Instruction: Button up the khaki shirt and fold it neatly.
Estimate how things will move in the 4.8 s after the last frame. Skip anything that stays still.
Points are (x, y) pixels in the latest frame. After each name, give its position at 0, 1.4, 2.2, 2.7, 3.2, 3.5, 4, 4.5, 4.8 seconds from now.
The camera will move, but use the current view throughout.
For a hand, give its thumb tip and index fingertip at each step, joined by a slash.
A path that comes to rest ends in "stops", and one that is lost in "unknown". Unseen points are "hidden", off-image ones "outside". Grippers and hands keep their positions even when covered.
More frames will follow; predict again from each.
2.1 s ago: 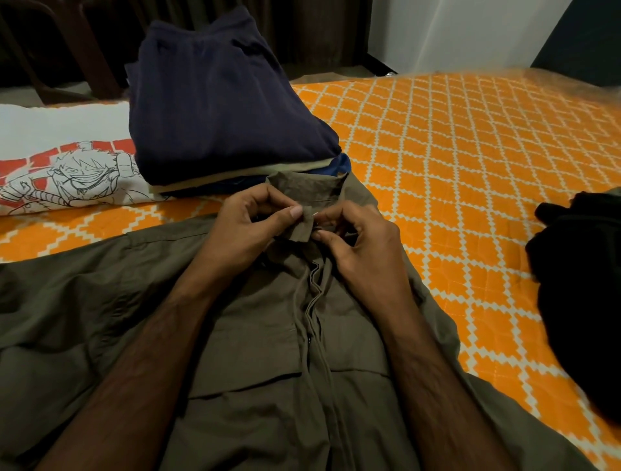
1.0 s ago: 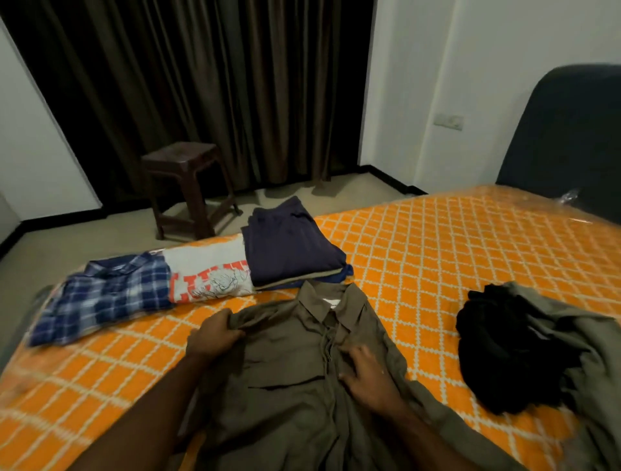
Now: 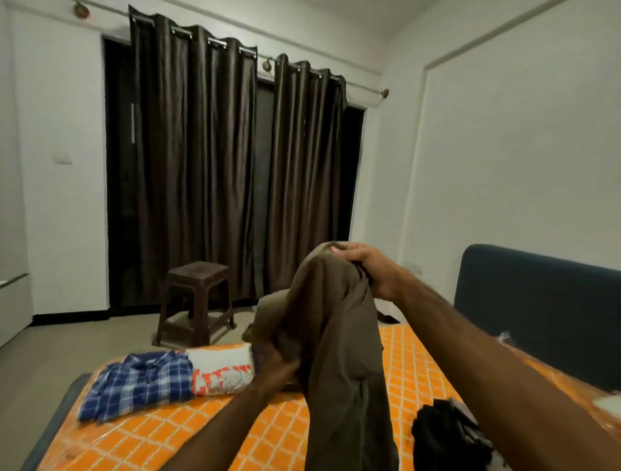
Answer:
khaki long-sleeved shirt: (340, 359) (329, 378) (323, 405) (317, 461) outside outside outside outside outside
left hand: (304, 362)/(285, 342) (234, 221)/(228, 234) (222, 254)/(220, 273) (220, 296)/(219, 293) (233, 366)/(227, 369) (261, 388)/(252, 372) (261, 438)/(257, 414) outside outside
right hand: (332, 254)/(321, 256) (453, 226)/(440, 226) (464, 272)/(449, 280) (432, 289)/(426, 296) (374, 370)/(373, 368) (354, 399)/(366, 381) (333, 442)/(342, 423) outside outside

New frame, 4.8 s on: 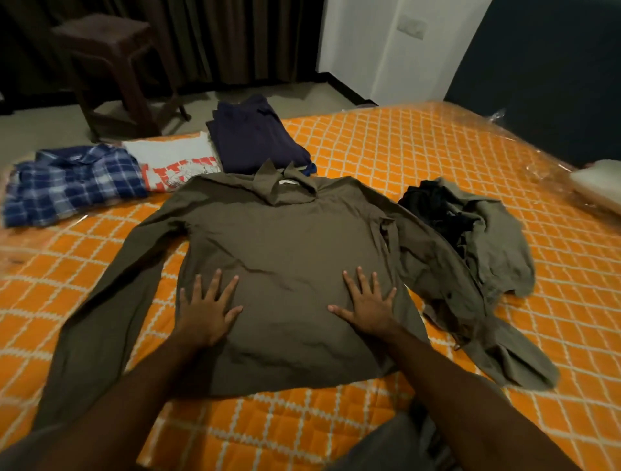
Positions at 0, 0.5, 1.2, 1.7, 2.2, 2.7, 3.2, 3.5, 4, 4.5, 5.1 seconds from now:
khaki long-sleeved shirt: (289, 272) (302, 275) (303, 281) (299, 289) (289, 287) (282, 276) (285, 275) (282, 269) (295, 274) (331, 274) (329, 286)
left hand: (242, 306)/(233, 281) (214, 324)/(186, 329) (201, 374)/(171, 350) (203, 345)/(191, 314) (196, 284)/(165, 265) (193, 273)/(196, 249) (192, 272)/(191, 253) (204, 288)/(184, 268) (201, 322)/(186, 300) (307, 345)/(302, 297) (268, 340)/(242, 321)
right hand: (330, 305)/(347, 272) (385, 314)/(413, 298) (409, 323)/(425, 322) (321, 354)/(307, 323) (230, 300)/(225, 301) (197, 194)/(192, 179) (210, 172)/(200, 172) (204, 187)/(198, 183) (220, 180)/(208, 178) (279, 185)/(268, 175) (266, 253)/(280, 236)

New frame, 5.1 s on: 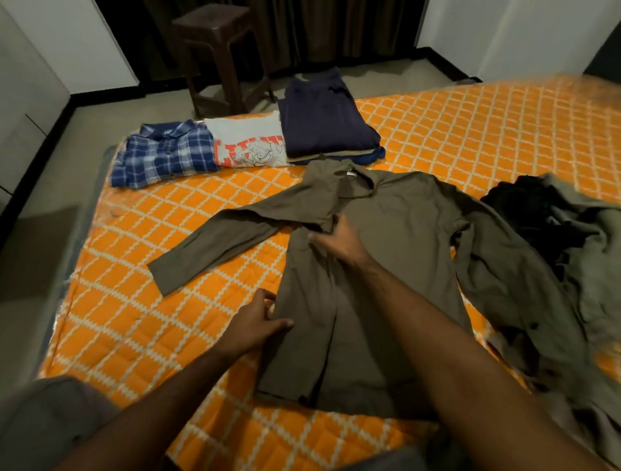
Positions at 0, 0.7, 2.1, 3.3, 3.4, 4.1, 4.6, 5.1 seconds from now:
khaki long-sleeved shirt: (369, 282) (372, 289) (375, 260) (378, 291) (378, 292) (378, 277) (379, 266) (377, 263)
left hand: (294, 322)/(274, 298) (299, 359)/(275, 333) (253, 225)/(251, 203) (343, 292)/(321, 317) (339, 287)/(319, 314) (355, 218)/(330, 202) (343, 176)/(339, 180) (333, 171)/(325, 176)
right hand: (308, 235)/(328, 220) (336, 329)/(356, 319) (340, 239)/(345, 216) (349, 270)/(330, 273) (345, 277)/(331, 280) (311, 317)/(310, 300) (344, 240)/(339, 241) (320, 276)/(321, 258)

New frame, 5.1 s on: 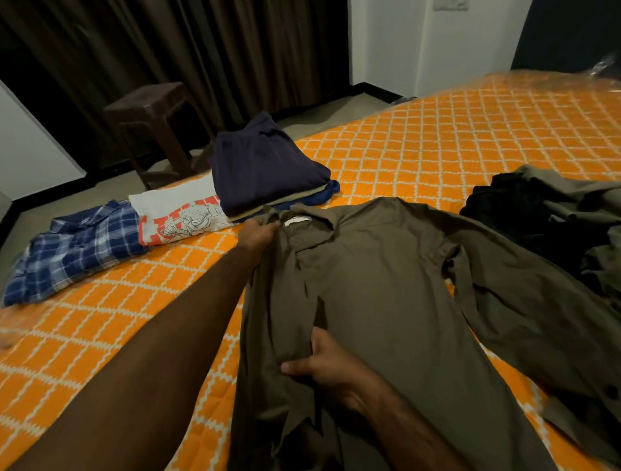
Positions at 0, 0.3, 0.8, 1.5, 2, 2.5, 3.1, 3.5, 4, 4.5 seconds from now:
khaki long-sleeved shirt: (359, 325) (359, 328) (359, 322) (355, 333) (351, 354) (351, 371) (354, 381) (346, 391) (346, 401) (348, 405)
left hand: (280, 220)/(274, 227) (270, 219)/(269, 230) (263, 221)/(265, 230) (274, 290)/(269, 297) (254, 302)/(253, 315) (234, 350)/(247, 343) (243, 391)/(254, 395) outside outside outside
right hand: (283, 370)/(283, 340) (284, 360)/(288, 341) (315, 286)/(306, 292) (292, 316)/(300, 300) (304, 367)/(307, 366) (309, 399)/(290, 381) (300, 423)/(295, 409) outside/(282, 469) outside outside

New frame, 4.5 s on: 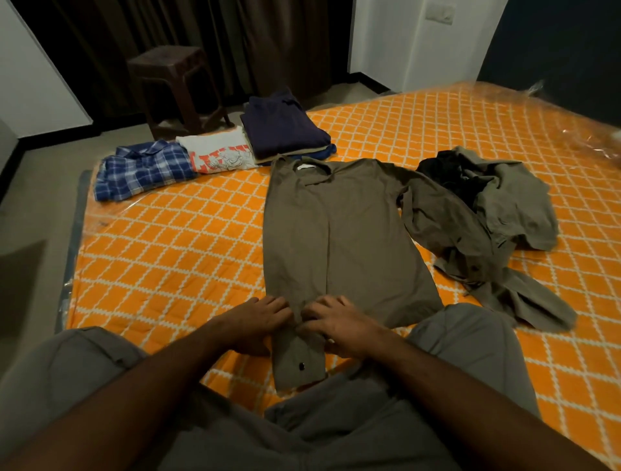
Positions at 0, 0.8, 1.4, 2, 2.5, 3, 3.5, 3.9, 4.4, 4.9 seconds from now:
khaki long-sleeved shirt: (338, 243) (337, 239) (339, 241) (339, 244) (350, 245) (352, 246) (353, 246) (356, 246) (353, 241) (334, 240)
left hand: (275, 351)/(289, 316) (288, 281)/(280, 288) (293, 300)/(289, 271) (350, 230)/(346, 219) (406, 206)/(390, 197) (414, 212)/(390, 197) (403, 211)/(390, 194) (395, 222)/(386, 195) (385, 191)/(383, 182) (341, 191)/(343, 176)
right hand: (324, 340)/(298, 325) (318, 283)/(323, 272) (294, 299)/(304, 278) (395, 253)/(412, 238) (403, 272)/(407, 235) (406, 281)/(415, 248) (407, 286)/(410, 251) (408, 284)/(409, 244) (408, 263)/(406, 225) (366, 281)/(353, 238)

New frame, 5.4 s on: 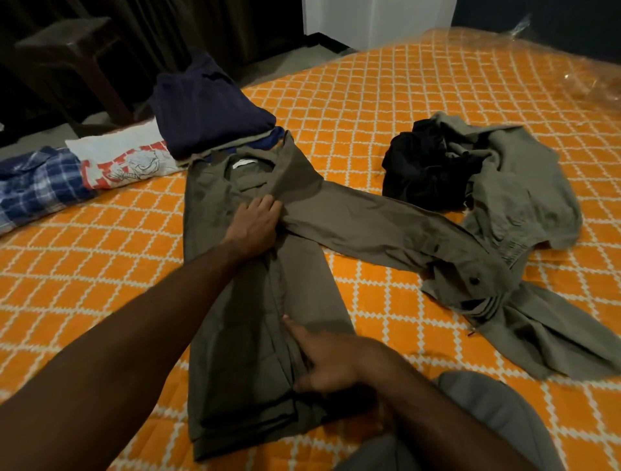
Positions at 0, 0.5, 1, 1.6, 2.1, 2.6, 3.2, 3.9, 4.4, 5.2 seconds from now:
khaki long-sleeved shirt: (264, 277) (265, 264) (258, 245) (265, 256) (259, 262) (258, 263) (261, 274) (259, 277) (257, 284) (255, 297)
left hand: (272, 224)/(275, 208) (267, 233)/(266, 223) (269, 231)/(278, 207) (271, 226)/(273, 212) (275, 224)/(270, 222) (268, 214)/(267, 213) (258, 218)/(255, 223) (240, 233)/(221, 225) (282, 337)/(306, 302) (291, 355)/(303, 345)
right hand: (298, 385)/(285, 312) (320, 182)/(323, 160) (271, 152)/(279, 149) (289, 180)/(305, 172) (371, 199)/(368, 207) (345, 186)/(340, 205) (333, 316)/(344, 289) (323, 338)/(336, 316) (336, 352)/(358, 324) (377, 377)/(338, 343)

